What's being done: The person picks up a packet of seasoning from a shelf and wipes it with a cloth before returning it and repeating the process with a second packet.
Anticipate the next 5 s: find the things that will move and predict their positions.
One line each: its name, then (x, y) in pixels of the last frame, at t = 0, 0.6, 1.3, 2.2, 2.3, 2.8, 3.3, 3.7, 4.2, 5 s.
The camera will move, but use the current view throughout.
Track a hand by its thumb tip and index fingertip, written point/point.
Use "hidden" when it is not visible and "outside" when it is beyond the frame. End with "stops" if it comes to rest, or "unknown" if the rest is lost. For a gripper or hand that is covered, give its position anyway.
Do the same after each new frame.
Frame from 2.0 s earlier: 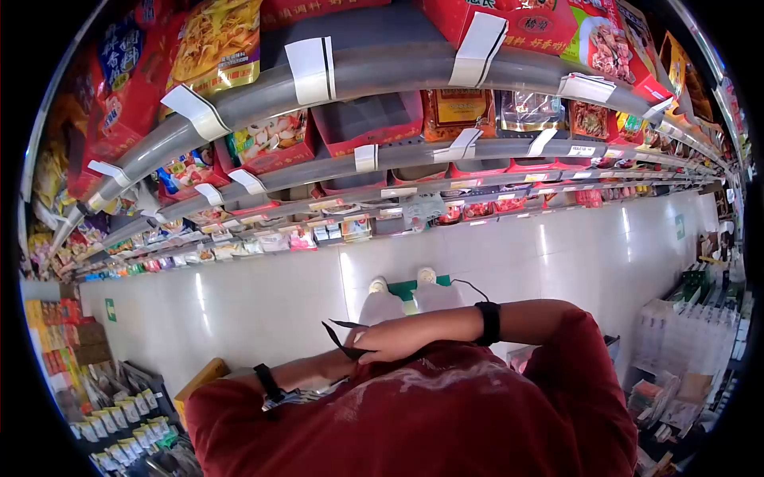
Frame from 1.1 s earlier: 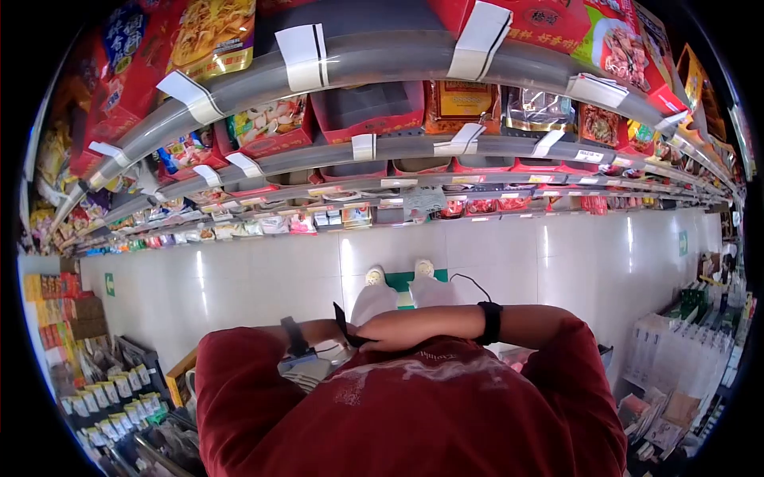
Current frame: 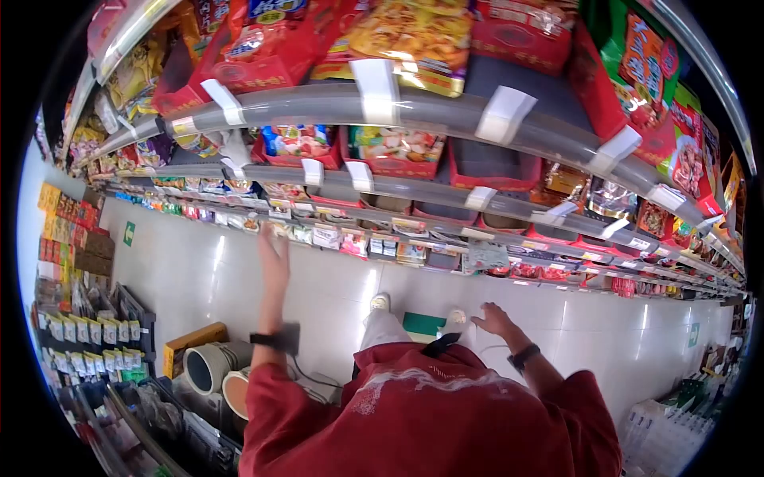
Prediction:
light grey cloth: (235, 148) (245, 148) (201, 172) (439, 270) (454, 284) (477, 283) (463, 291) (458, 289) (458, 291) (503, 279)
left hand: (287, 238)/(269, 224) (226, 128)/(217, 128) (169, 182)/(176, 167) (426, 254)/(430, 253) (448, 251)/(451, 253) (483, 258)/(479, 262) (476, 278)/(469, 271) (467, 297)/(469, 284) (451, 289)/(463, 284) (434, 271)/(443, 263)
right hand: (472, 316)/(482, 306) (447, 292)/(450, 283) (440, 267)/(439, 263) (443, 284)/(459, 246) (461, 289)/(481, 257) (479, 303)/(499, 275) (475, 302)/(486, 277) (476, 297)/(482, 291) (468, 301)/(479, 287) (564, 291)/(568, 284)

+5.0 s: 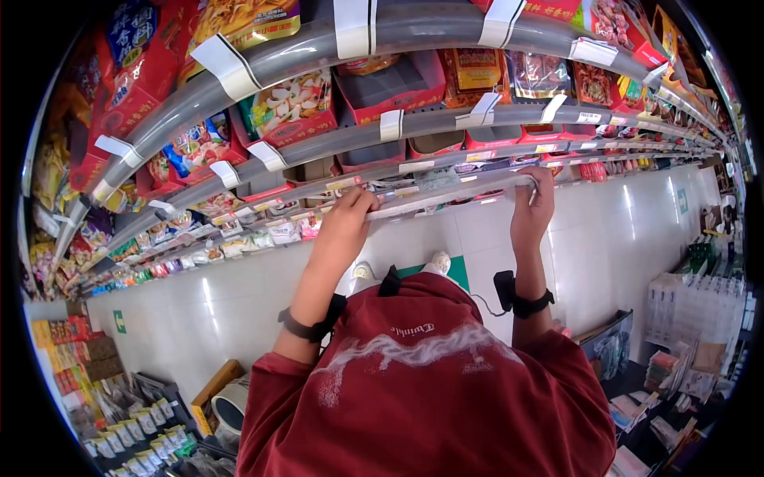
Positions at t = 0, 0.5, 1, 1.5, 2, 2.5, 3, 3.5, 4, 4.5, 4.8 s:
light grey cloth: (444, 194) (441, 208) (432, 203) (410, 242) (421, 229) (428, 231) (457, 205) (505, 201) (507, 211) (465, 211) (427, 217)
left hand: (366, 214)/(370, 202) (334, 201)/(337, 181) (341, 200)/(350, 186) (371, 209)/(384, 208) (405, 211)/(420, 187) (418, 208)/(403, 155) (418, 195)/(412, 181) (468, 184)/(461, 177) (507, 190)/(495, 187) (416, 194)/(403, 167) (371, 213)/(393, 198)
right hand: (516, 182)/(518, 173) (521, 202)/(515, 192) (520, 210)/(518, 202) (472, 218)/(470, 214) (432, 220)/(432, 202) (434, 224)/(439, 199) (502, 189)/(514, 183) (548, 195)/(545, 190) (505, 234)/(518, 197) (494, 227)/(500, 207) (454, 224)/(465, 187)

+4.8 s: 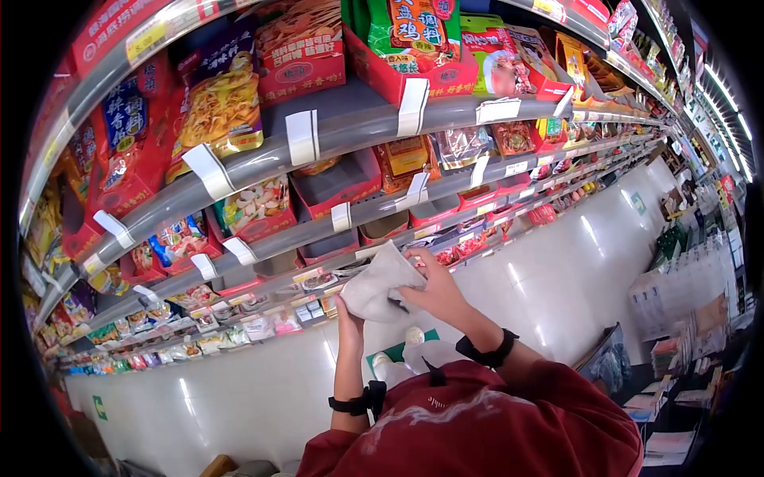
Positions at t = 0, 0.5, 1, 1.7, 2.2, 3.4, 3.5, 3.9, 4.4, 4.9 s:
light grey cloth: (381, 287) (428, 265) (520, 177) (538, 114) (518, 107) (542, 90) (554, 108) (546, 206) (560, 138) (519, 141)
lime green and red seasoning packet: (494, 57) (494, 57) (494, 57) (494, 57) (494, 59) (524, 56) (536, 68) (519, 149) (501, 161) (487, 157)
left hand: (334, 292)/(351, 279) (396, 268)/(369, 252) (515, 187)/(509, 175) (511, 116)/(510, 95) (514, 111)/(497, 87) (513, 110)/(499, 75) (517, 113)/(500, 78) (517, 160)/(502, 158) (490, 164)/(496, 165) (490, 169)/(495, 167)
right hand: (401, 287)/(405, 256) (452, 236)/(455, 209) (524, 190)/(524, 169) (554, 95)/(554, 74) (523, 78)/(510, 50) (560, 75)/(545, 58) (572, 93)/(556, 72) (555, 186)/(548, 170) (573, 150)/(585, 134) (513, 172)/(524, 143)

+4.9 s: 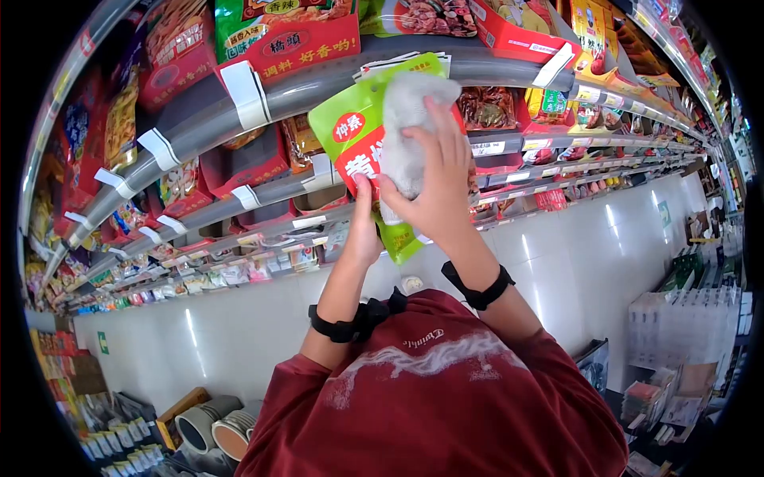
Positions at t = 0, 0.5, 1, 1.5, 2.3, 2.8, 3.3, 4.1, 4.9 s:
light grey cloth: (408, 125) (388, 235) (382, 161) (363, 214) (463, 188) (414, 186) (436, 214) (447, 223) (475, 192)
lime green and red seasoning packet: (372, 145) (365, 145) (353, 148) (348, 155) (353, 166) (361, 178) (364, 180) (386, 178) (389, 188)
left hand: (354, 169)/(394, 157) (313, 168)/(357, 151) (325, 173)/(362, 155) (310, 182)/(344, 163) (299, 177)/(332, 161) (315, 181)/(342, 168) (319, 178)/(345, 169) (335, 170)/(364, 162) (342, 170)/(367, 167)
right hand: (392, 175)/(412, 130) (395, 260)/(379, 231) (386, 206)/(385, 153) (374, 241)/(356, 219) (461, 198)/(466, 168) (413, 213)/(411, 177) (438, 236)/(436, 211) (445, 190)/(449, 184) (471, 190)/(494, 169)

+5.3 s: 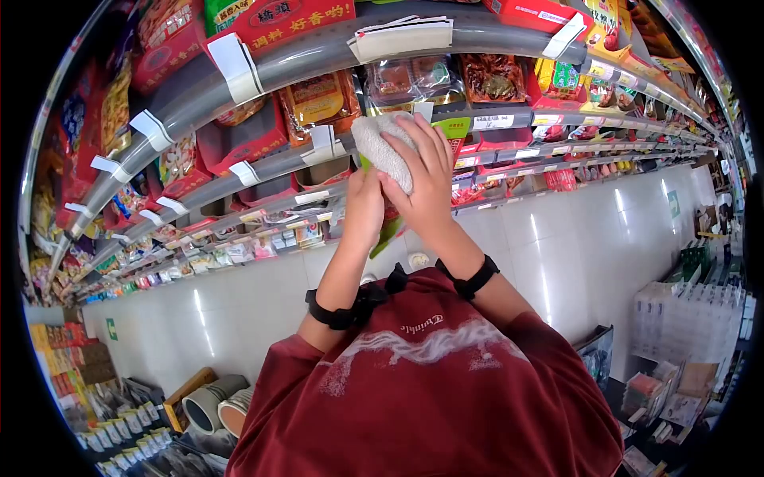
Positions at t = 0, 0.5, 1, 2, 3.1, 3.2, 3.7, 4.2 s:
light grey cloth: (382, 145) (450, 153) (478, 174) (469, 202) (319, 224) (321, 238) (339, 255) (407, 183)
lime green and red seasoning packet: (412, 167) (407, 181) (415, 174) (427, 160) (306, 166) (300, 173) (299, 182) (295, 184)
left hand: (372, 156)/(391, 158) (371, 149)/(389, 163) (357, 140)/(375, 150) (372, 141)/(395, 154) (280, 192)/(314, 177) (273, 197)/(305, 180) (271, 207)/(295, 190) (259, 203)/(284, 188)
right hand: (382, 171)/(389, 134) (451, 144)/(457, 138) (477, 148)/(479, 143) (481, 164)/(475, 163) (333, 240)/(318, 217) (337, 252)/(320, 232) (354, 262)/(339, 251) (404, 177)/(410, 153)

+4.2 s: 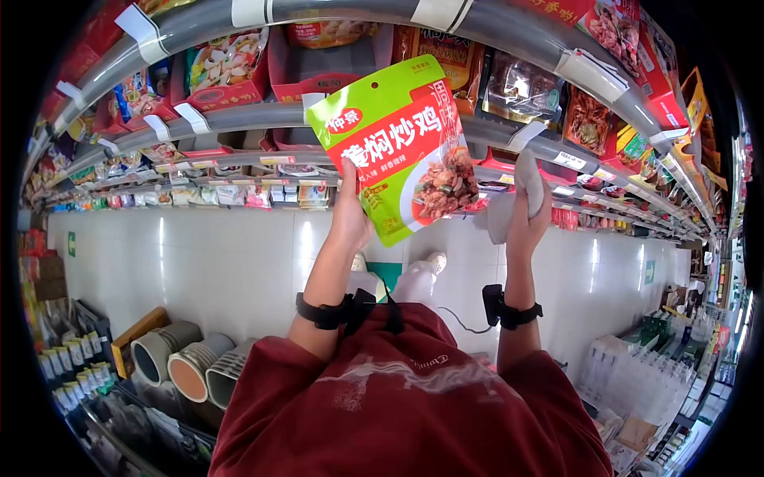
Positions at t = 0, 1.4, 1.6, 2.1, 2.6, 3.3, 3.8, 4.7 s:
light grey cloth: (516, 197) (475, 226) (459, 228) (442, 224) (458, 284) (493, 262) (517, 245) (449, 243)
lime green and red seasoning packet: (396, 149) (399, 155) (385, 149) (359, 147) (420, 179) (436, 203) (419, 177) (380, 150)
left hand: (343, 155)/(375, 147) (378, 189)/(378, 183) (371, 184)/(374, 179) (341, 179)/(347, 169) (380, 199)/(390, 191) (398, 213)/(407, 210) (390, 195)/(396, 191) (339, 172)/(372, 160)
right hand: (516, 190)/(529, 170) (484, 209)/(502, 200) (439, 238)/(476, 216) (439, 238)/(434, 212) (513, 222)/(493, 203) (471, 243)/(438, 235) (554, 240)/(549, 219) (445, 259)/(448, 228)

